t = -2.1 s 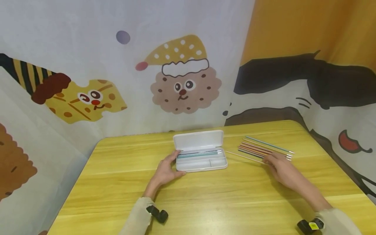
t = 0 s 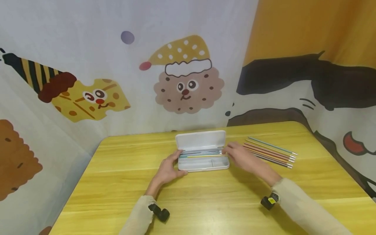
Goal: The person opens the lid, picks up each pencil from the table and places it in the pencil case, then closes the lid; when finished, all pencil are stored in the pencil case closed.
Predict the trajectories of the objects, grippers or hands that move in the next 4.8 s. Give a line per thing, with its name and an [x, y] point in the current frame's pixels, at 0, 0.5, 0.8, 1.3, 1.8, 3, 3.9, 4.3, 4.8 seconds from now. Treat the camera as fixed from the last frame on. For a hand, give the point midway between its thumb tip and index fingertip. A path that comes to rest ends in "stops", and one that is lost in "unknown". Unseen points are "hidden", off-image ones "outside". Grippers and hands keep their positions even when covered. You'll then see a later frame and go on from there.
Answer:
dark blue striped pencil: [267, 159] [267, 159] [267, 159] [267, 159] [267, 159] [267, 159] [265, 159] [265, 159] [259, 159]
right hand: [227, 155] [221, 155] [220, 155] [219, 156] [218, 156] [279, 164] [280, 165] [280, 166] [276, 165]

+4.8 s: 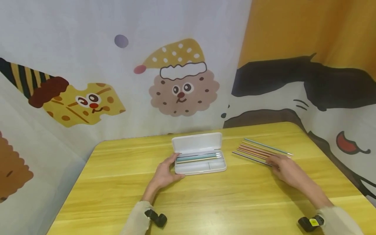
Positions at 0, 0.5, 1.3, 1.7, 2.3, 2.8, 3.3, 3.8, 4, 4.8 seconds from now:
dark blue striped pencil: [256, 161] [242, 158] [220, 157] [209, 158] [199, 158] [198, 161] stops
right hand: [272, 166] [259, 162] [239, 157] [230, 157] [220, 158] [216, 159] [214, 159] [212, 158] [212, 159] [260, 161]

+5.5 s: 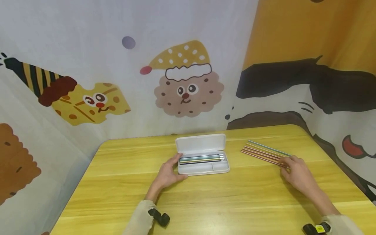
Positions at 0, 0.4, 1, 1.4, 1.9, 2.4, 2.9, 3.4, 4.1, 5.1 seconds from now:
red striped pencil: [266, 160] [266, 160] [266, 160] [265, 160] [256, 159] [244, 158] [235, 156] [221, 156] [211, 157] [202, 161]
right hand: [282, 167] [282, 167] [281, 166] [281, 166] [272, 164] [262, 163] [252, 159] [239, 157] [229, 158] [219, 159]

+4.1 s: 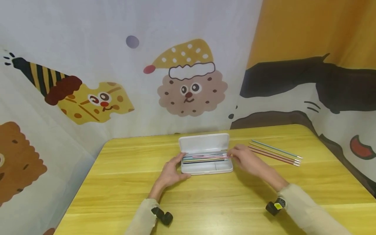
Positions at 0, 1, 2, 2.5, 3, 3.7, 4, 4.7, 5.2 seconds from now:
red striped pencil: [214, 157] [205, 161] stops
right hand: [232, 158] [223, 159] [220, 160] [241, 153] [276, 160] [284, 162] [283, 161] [282, 161] [280, 162]

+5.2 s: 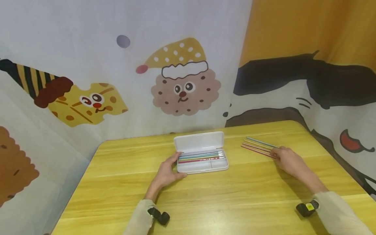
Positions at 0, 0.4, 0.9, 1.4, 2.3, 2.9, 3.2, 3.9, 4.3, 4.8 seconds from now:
red striped pencil: [264, 153] [260, 154] [251, 155] [239, 155] [219, 154] [206, 154] [202, 156] [201, 158] stops
right hand: [274, 158] [272, 158] [264, 159] [253, 159] [236, 155] [226, 155] [222, 155] [214, 156] [211, 157] [210, 156]

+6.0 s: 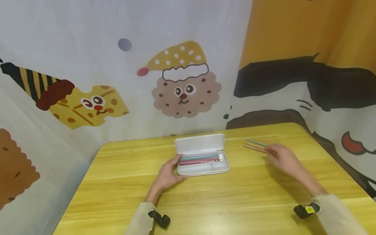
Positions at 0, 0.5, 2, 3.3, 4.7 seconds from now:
red pencil: [269, 153] [267, 152] [266, 153] [250, 154] [211, 156]
right hand: [268, 154] [279, 157] [279, 159] [266, 160] [230, 158]

